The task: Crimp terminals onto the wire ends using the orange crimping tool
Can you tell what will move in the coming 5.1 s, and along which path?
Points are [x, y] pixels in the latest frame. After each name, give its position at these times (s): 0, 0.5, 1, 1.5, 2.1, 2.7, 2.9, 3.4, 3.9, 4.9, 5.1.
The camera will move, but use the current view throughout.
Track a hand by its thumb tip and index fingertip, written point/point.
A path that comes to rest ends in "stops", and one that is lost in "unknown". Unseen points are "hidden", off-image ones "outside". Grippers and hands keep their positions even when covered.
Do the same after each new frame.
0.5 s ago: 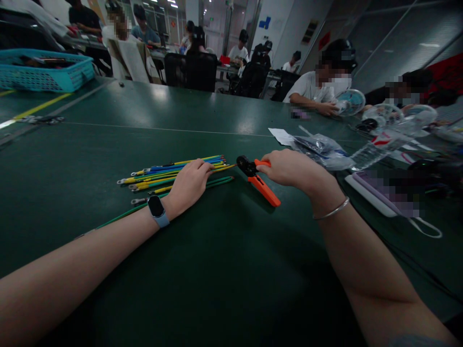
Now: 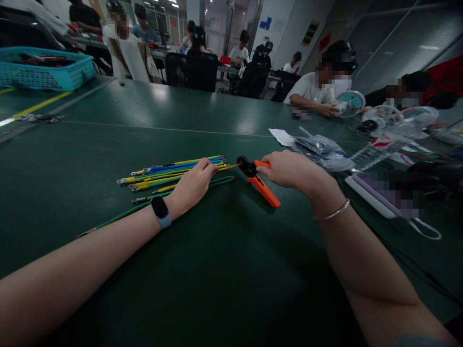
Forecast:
right hand: [257, 168]/[264, 169] [257, 168]/[263, 168] [257, 169]/[264, 170] [255, 172]/[263, 174] [258, 167]/[265, 168] [263, 159]/[265, 163] stops

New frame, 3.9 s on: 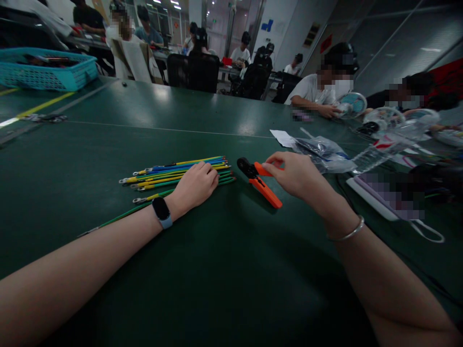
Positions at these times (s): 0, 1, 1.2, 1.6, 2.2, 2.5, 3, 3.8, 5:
left hand: [218, 177]/[214, 179] [219, 178]/[222, 171] [219, 178]/[215, 178] [219, 176]/[212, 179] [221, 177]/[220, 176] [221, 177]/[216, 179] [219, 176]/[211, 180] [221, 177]/[219, 180] [223, 179]/[220, 181]

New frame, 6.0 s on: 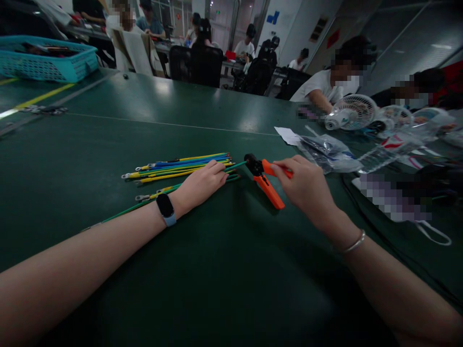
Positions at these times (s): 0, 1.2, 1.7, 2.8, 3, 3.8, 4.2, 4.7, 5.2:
left hand: [227, 177]/[223, 180] [217, 170]/[214, 171] [216, 170]/[212, 171] [220, 172]/[215, 178] [219, 173]/[218, 173] [224, 177]/[227, 173] [224, 177]/[226, 173] [222, 175]/[224, 175] [216, 170]/[212, 174]

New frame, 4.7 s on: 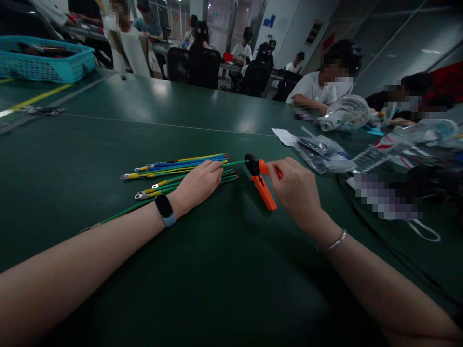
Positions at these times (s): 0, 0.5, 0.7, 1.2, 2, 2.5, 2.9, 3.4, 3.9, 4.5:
yellow-green wire: [226, 166] [217, 166] [217, 170] hidden hidden hidden hidden hidden hidden hidden
yellow-green wire: hidden hidden hidden hidden hidden hidden [216, 163] [217, 164] [226, 167] [227, 167]
left hand: [221, 175]/[223, 174] [215, 170]/[211, 174] [214, 169]/[210, 172] [215, 170]/[209, 170] [219, 174]/[215, 174] [219, 173]/[213, 171] [218, 173]/[211, 172] [219, 173]/[214, 173] [225, 180]/[226, 170] [225, 181]/[226, 172]

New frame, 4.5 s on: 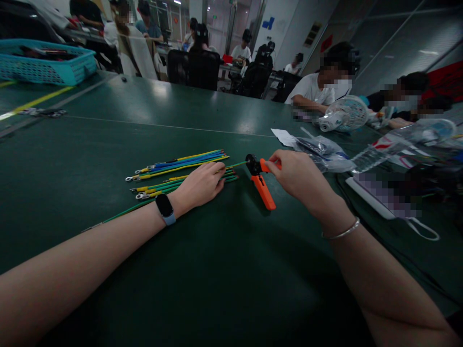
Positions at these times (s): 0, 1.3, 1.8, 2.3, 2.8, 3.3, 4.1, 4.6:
yellow-green wire: [226, 168] [227, 168] [227, 168] [226, 168] [219, 160] [216, 167] hidden hidden
left hand: [225, 181]/[226, 173] [226, 180]/[227, 174] [226, 180]/[228, 176] [223, 177]/[224, 175] [209, 169]/[216, 168] [210, 169]/[212, 166] [214, 170]/[214, 171] [214, 173]/[214, 173]

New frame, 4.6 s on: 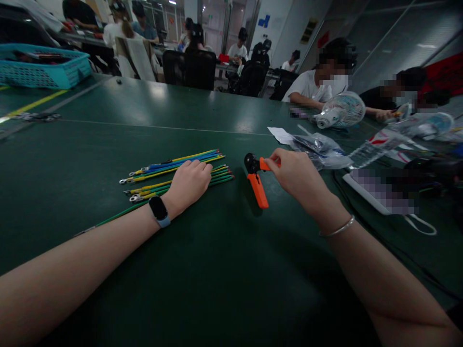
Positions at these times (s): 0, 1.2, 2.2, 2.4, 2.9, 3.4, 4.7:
left hand: [209, 173]/[209, 173] [210, 171]/[208, 167] [215, 177]/[218, 170] [217, 177]/[219, 170] [222, 181]/[225, 175] [223, 183]/[226, 177] [219, 178]/[220, 176]

